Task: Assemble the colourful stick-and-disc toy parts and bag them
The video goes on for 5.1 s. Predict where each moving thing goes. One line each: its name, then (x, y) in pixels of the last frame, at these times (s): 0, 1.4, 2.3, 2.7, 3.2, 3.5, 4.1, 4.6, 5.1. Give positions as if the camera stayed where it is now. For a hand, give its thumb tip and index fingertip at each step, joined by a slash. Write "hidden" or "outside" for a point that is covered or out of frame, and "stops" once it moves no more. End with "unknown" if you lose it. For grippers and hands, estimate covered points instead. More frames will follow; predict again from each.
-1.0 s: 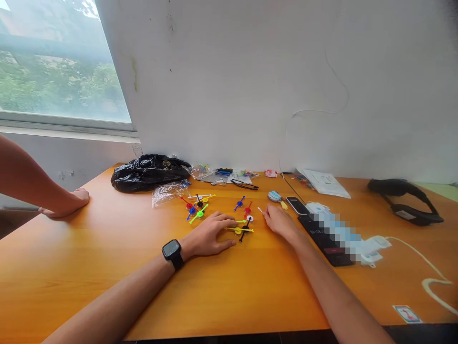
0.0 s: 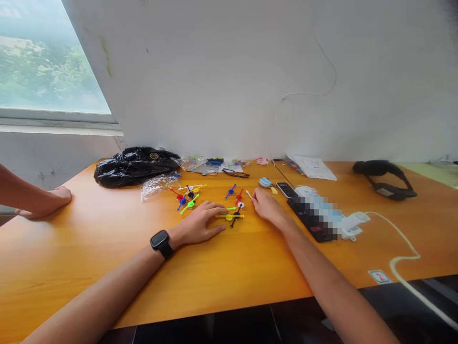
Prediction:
clear plastic bag: (158, 185) (158, 185) (158, 185) (158, 185) (158, 185) (161, 182) (165, 185) (172, 163) (191, 160)
white toy stick with disc: (250, 196) (237, 206) (240, 209) (240, 207) stops
left hand: (226, 228)/(233, 213) (231, 238)/(240, 228) (226, 225)/(236, 218) (225, 227)/(236, 218) (203, 193)/(205, 187) (166, 180)/(156, 173) (170, 187)/(160, 175) (169, 165)/(161, 154) (184, 158)/(171, 161)
right hand: (254, 198)/(254, 199) (244, 205)/(241, 207) (247, 207)/(244, 208) (247, 208)/(243, 209) (245, 209)/(242, 215) (246, 210)/(242, 214) (245, 209)/(244, 210) (192, 174)/(198, 156) (204, 165)/(207, 159)

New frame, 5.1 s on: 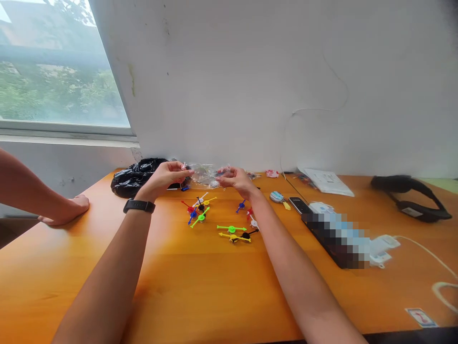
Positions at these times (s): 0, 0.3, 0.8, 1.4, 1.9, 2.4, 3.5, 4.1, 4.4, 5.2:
clear plastic bag: (204, 174) (202, 166) (200, 174) (206, 198) (195, 180) (191, 166) (202, 178) (211, 179) (217, 182) (217, 182)
red toy stick with disc: (190, 208) (190, 208) (190, 208) (190, 208) (190, 208) (190, 208) hidden (220, 153) (228, 150) (207, 202)
blue toy stick with disc: (193, 214) (193, 214) (193, 214) (193, 214) (193, 214) (193, 214) hidden hidden (207, 200) (210, 203)
black toy stick with disc: (201, 207) (201, 207) (201, 207) (201, 207) (201, 207) (201, 207) hidden hidden hidden (241, 167)
white toy stick with disc: (200, 201) (200, 201) (200, 201) (200, 201) (200, 201) (200, 201) hidden hidden hidden (253, 140)
left hand: (197, 172)/(184, 174) (191, 164)/(180, 168) (190, 172)/(185, 170) (204, 177)/(197, 178) (187, 151)/(208, 154) unknown
right hand: (216, 179)/(218, 173) (216, 181)/(216, 172) (222, 185)/(220, 186) (212, 180)/(200, 173) (200, 186)/(208, 185) (204, 163)/(206, 161) (235, 164)/(233, 171) (225, 155)/(223, 159) (232, 152)/(232, 157) (246, 138)/(241, 149)

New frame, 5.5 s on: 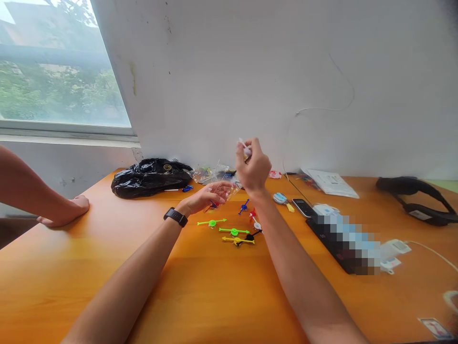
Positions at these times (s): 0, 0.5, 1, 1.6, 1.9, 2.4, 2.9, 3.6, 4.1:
red toy stick with disc: (211, 204) (214, 205) (214, 206) (213, 200) (215, 202) (217, 208) (220, 207) (217, 205) (215, 196)
black toy stick with disc: (240, 174) (234, 182) (236, 176) (237, 174) (236, 183) (248, 193) (251, 219) stops
yellow toy stick with disc: hidden hidden (239, 164) (241, 166) (243, 167) (246, 169) (251, 172) (238, 186) (228, 167)
white toy stick with disc: (245, 149) (235, 162) (233, 168) (230, 175) (228, 179) (240, 195) (235, 204) stops
left hand: (224, 203)/(235, 188) (224, 201)/(234, 186) (225, 200)/(235, 187) (227, 193)/(232, 180) (230, 197)/(233, 185) (232, 203)/(241, 192) (231, 199)/(241, 187) (232, 197)/(237, 186) (225, 186)/(227, 176)
right hand: (239, 144)/(239, 149) (221, 157)/(235, 156) (226, 164)/(233, 156) (225, 162)/(235, 163) (228, 154)/(231, 159) (234, 145)/(241, 159) (261, 130)/(249, 147) (240, 140)/(234, 158) (235, 159)/(234, 162)

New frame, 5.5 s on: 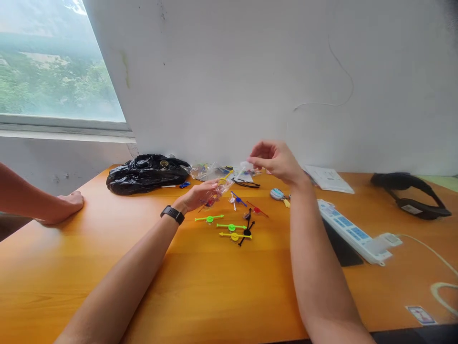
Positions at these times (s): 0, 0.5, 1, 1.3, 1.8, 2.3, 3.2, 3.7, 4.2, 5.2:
clear plastic bag: (219, 185) (217, 185) (213, 187) (214, 187) (212, 188) (211, 190) (211, 191) (211, 190) (208, 190) (201, 191)
white toy stick with disc: (245, 167) (224, 172) (220, 171) hidden hidden hidden hidden hidden hidden hidden
yellow toy stick with disc: (223, 180) (221, 180) (220, 178) (220, 180) (216, 178) (215, 178) (212, 178) (207, 178) (204, 186) (178, 272)
left hand: (218, 186)/(225, 185) (208, 165)/(227, 181) (216, 166)/(225, 174) (217, 172)/(212, 179) (211, 164)/(212, 176) (205, 169)/(211, 174) (200, 174)/(201, 180) (210, 174)/(207, 179) (205, 174)/(197, 181) (197, 175)/(201, 175)
right hand: (246, 161)/(251, 159) (223, 166)/(222, 167) (223, 166)/(224, 164) (225, 168)/(227, 166) (219, 168)/(219, 170) (211, 177)/(212, 178) (217, 174)/(220, 179) (221, 175)/(216, 177) (213, 181)/(219, 184) (187, 265)/(181, 249)

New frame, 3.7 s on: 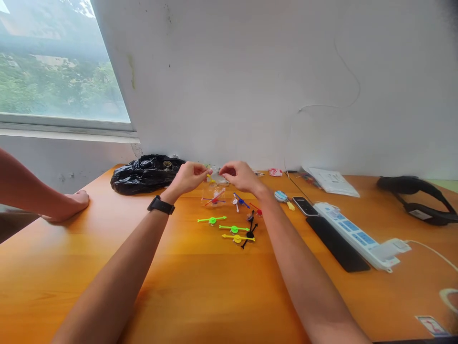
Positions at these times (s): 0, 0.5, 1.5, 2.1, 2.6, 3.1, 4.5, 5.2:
clear plastic bag: (214, 191) (210, 191) (203, 192) (204, 192) (204, 192) (201, 192) (206, 187) (217, 187)
red toy stick with disc: (215, 201) (212, 201) (204, 202) (204, 203) (205, 203) (201, 203) (207, 199) (216, 197)
black toy stick with disc: (250, 218) (250, 218) (250, 218) (250, 218) (250, 218) (248, 219) (208, 192) (216, 191)
yellow toy stick with disc: (210, 179) (207, 187) (180, 273) (216, 165) (203, 199) (199, 203) hidden hidden
left hand: (212, 175)/(209, 180) (207, 175)/(200, 182) (199, 176)/(204, 176) (205, 182)/(209, 176) (201, 177)/(207, 173) (200, 180)/(205, 176) (205, 169)/(205, 158) (211, 176)/(211, 174)
right hand: (224, 177)/(219, 179) (216, 182)/(221, 185) (189, 266)/(183, 250) (212, 172)/(218, 168) (228, 179)/(230, 180) (247, 215)/(247, 201) (218, 178)/(212, 181) (222, 175)/(226, 177)

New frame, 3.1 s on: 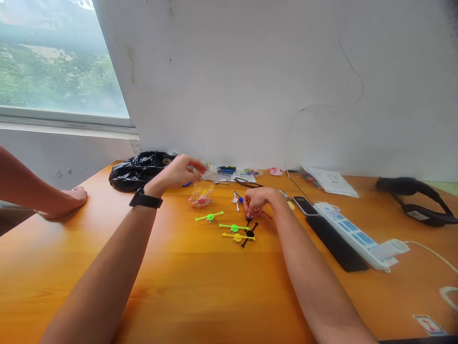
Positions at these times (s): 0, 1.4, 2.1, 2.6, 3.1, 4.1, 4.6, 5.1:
clear plastic bag: (202, 190) (206, 185) (218, 185) (215, 181) (217, 182) (215, 178) (214, 180) (206, 178)
red toy stick with disc: (201, 201) (208, 197) (217, 195) (215, 195) (216, 194) (214, 187) (213, 194) (203, 190)
black toy stick with disc: (249, 218) (209, 189) (217, 189) (217, 187) (217, 187) (217, 181) (217, 187) (206, 184)
yellow toy stick with disc: (200, 201) hidden hidden (211, 194) (213, 193) (210, 191) (209, 191) (199, 188)
left hand: (201, 177)/(206, 174) (206, 166)/(206, 156) (211, 173)/(212, 172) (205, 165)/(207, 161) (211, 167)/(210, 166) (217, 167)/(216, 168) (219, 162)/(216, 166) (208, 158)/(205, 165)
right hand: (247, 213)/(248, 200) (219, 176)/(213, 179) (223, 173)/(227, 175) (229, 166)/(226, 163) (229, 169)/(226, 163) (223, 168)/(220, 164) (223, 171)/(222, 166) (226, 159)/(220, 164)

